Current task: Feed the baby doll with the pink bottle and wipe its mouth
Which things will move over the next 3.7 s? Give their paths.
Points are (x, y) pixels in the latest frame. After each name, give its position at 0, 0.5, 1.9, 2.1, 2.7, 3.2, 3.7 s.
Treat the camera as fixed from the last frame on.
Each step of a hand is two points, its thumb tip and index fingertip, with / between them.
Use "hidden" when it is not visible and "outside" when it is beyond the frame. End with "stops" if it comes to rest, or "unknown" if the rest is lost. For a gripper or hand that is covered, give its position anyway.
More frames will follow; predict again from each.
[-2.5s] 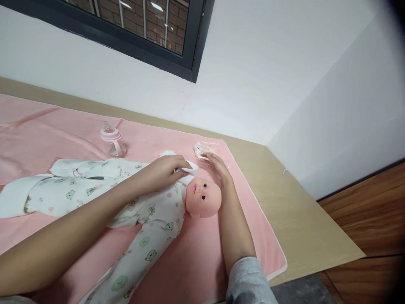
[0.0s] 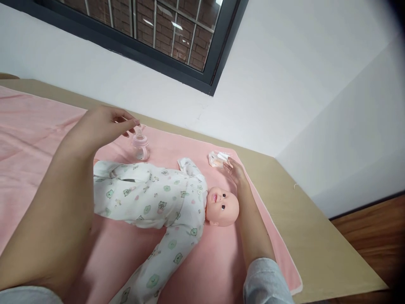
pink baby bottle: (140, 144) (140, 144) (140, 146) (139, 147) (192, 145) (211, 165) (229, 163)
clear bottle cap: hidden hidden (238, 177) (238, 178) (244, 152) (232, 157) (254, 155)
left hand: (141, 123)/(136, 126) (149, 127)/(141, 130) (146, 149)/(141, 140) (145, 149)/(139, 139) (191, 156)/(194, 129) (215, 176)/(217, 146) (216, 185)/(218, 153)
right hand: (229, 160)/(229, 158) (229, 156)/(227, 154) (234, 181)/(244, 173) (235, 181)/(245, 174) (240, 158)/(252, 142) (219, 175)/(237, 141) (235, 167)/(268, 139)

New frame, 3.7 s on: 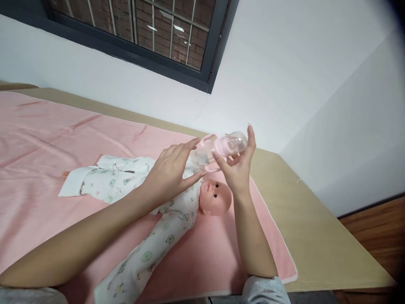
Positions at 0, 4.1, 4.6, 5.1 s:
pink baby bottle: (214, 151) (243, 169) stops
clear bottle cap: (237, 142) (249, 162) stops
right hand: (218, 154)/(251, 127) (262, 176)/(260, 177) (252, 165)/(260, 162) (239, 165)/(256, 159)

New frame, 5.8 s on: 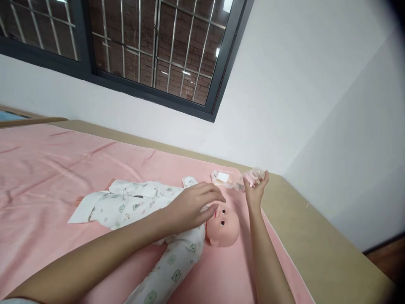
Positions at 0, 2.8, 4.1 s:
pink baby bottle: (247, 181) (143, 168) (145, 167)
clear bottle cap: (257, 175) (238, 196) (239, 196)
baby doll in white pajamas: (166, 202) (166, 202) (176, 229)
left hand: (215, 204)/(226, 205) (150, 167)/(140, 160) (236, 212)/(230, 209)
right hand: (245, 178)/(267, 172) (239, 192)/(246, 191) (229, 193)/(226, 187)

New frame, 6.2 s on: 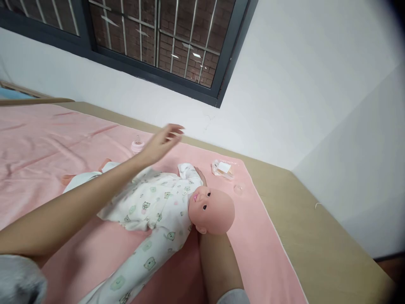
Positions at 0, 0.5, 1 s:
pink baby bottle: (137, 149) (137, 149) (151, 139)
left hand: (180, 137)/(183, 129) (140, 154)/(135, 141) (159, 138)/(158, 134)
right hand: (176, 184)/(182, 185) (177, 183)/(183, 181) (181, 191)/(186, 185)

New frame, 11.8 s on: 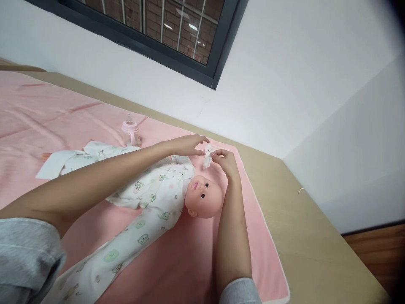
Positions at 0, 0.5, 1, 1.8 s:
white wipe: (208, 157) (204, 158) (195, 157) (189, 158)
left hand: (205, 154)/(210, 142) (198, 160)/(206, 146) (196, 163)/(195, 161) (195, 157)/(194, 156)
right hand: (211, 154)/(211, 155) (209, 154)/(204, 149) (206, 151)/(199, 143) (193, 152)/(193, 131)

